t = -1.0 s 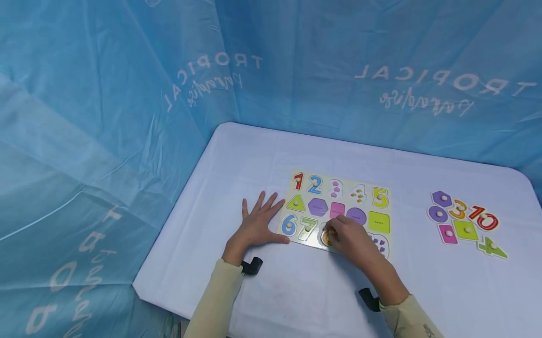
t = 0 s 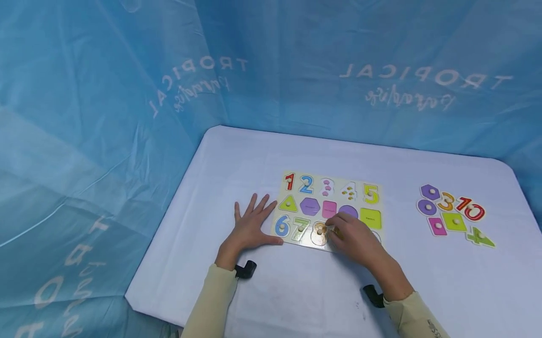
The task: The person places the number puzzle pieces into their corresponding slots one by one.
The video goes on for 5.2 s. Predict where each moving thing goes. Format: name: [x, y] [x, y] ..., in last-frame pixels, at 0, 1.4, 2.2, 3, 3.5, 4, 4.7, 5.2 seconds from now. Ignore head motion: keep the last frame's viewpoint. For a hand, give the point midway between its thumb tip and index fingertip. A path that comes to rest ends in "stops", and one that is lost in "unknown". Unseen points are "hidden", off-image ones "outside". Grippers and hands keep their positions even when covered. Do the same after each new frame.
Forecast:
pink rectangle puzzle piece: [437, 226] hidden [435, 222] [418, 219] [394, 214] [374, 212] [345, 211] [332, 210]
right hand: [328, 231] [412, 222] [435, 231] [419, 224] [396, 217] [376, 214] [346, 211] [334, 210]

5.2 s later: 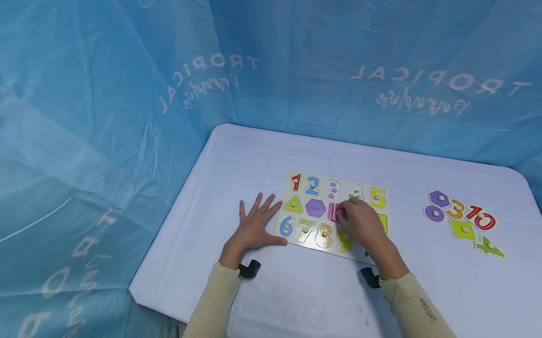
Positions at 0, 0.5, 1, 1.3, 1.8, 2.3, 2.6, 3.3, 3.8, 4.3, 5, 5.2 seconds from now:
purple circle puzzle piece: [434, 213] [434, 213] [434, 213] [434, 213] [434, 213] [434, 213] [434, 213] [433, 213] [429, 212] [413, 209] [387, 212] [379, 214]
right hand: [339, 213] [334, 212] [340, 211] [364, 209] [384, 209] [408, 211] [422, 212] [434, 216] [433, 215] [413, 211] [387, 213] [379, 214]

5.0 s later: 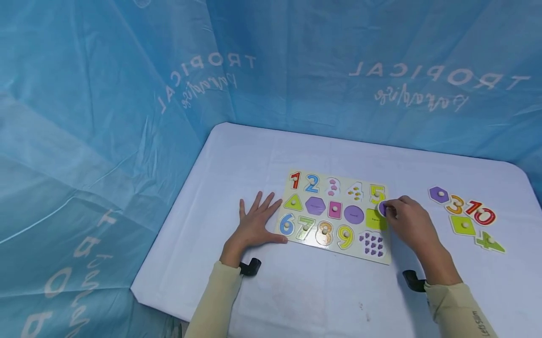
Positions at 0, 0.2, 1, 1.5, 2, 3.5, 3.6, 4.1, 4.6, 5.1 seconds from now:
purple circle puzzle piece: [386, 208] [378, 211] [354, 213] stops
purple hexagon puzzle piece: [439, 194] [439, 194] [439, 194] [439, 194] [439, 194] [438, 193] [438, 193] [436, 193] [422, 193] [388, 197]
right hand: [387, 210] [379, 211] [352, 214] [357, 213] [390, 207] [439, 197] [438, 197] [437, 198] [423, 196] [391, 200]

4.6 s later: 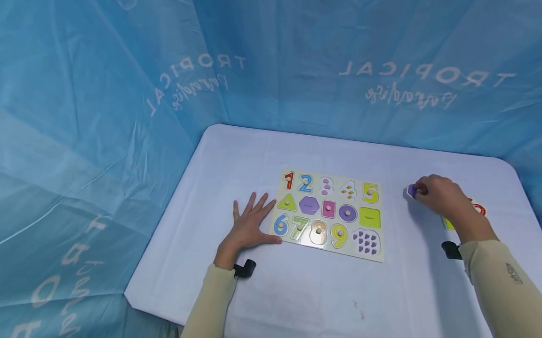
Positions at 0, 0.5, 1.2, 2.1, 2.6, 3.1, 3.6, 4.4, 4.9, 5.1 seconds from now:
purple hexagon puzzle piece: [414, 191] [381, 195] [336, 201] [308, 203] stops
right hand: [415, 194] [384, 198] [339, 202] [312, 203] [307, 206] [309, 205] [311, 206] [339, 198] [361, 202] [369, 203]

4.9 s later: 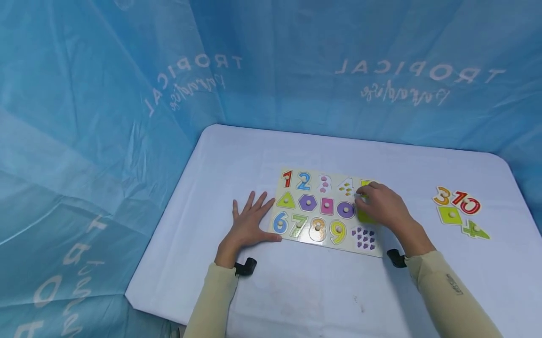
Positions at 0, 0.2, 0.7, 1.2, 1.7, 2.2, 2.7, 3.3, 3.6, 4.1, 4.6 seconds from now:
lime green square puzzle piece: [451, 215] [451, 215] [451, 215] [451, 215] [451, 215] [444, 211] [442, 210] [407, 205] [390, 205] [369, 212] [365, 213]
right hand: [359, 198] [367, 200] [386, 203] [422, 204] [446, 213] [452, 217] [446, 216] [410, 209] [393, 209] [373, 213] [364, 215]

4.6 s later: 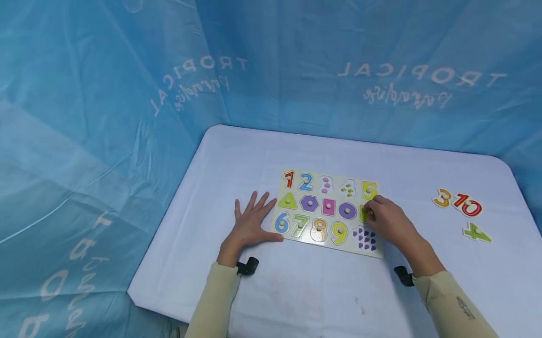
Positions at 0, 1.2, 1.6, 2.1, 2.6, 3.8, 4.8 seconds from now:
green number 4 puzzle piece: [475, 233] [475, 233] [475, 233] [475, 233] hidden [471, 228] [411, 203]
right hand: [366, 216] [369, 212] [391, 211] [415, 217] [439, 225] [479, 233] [411, 205]

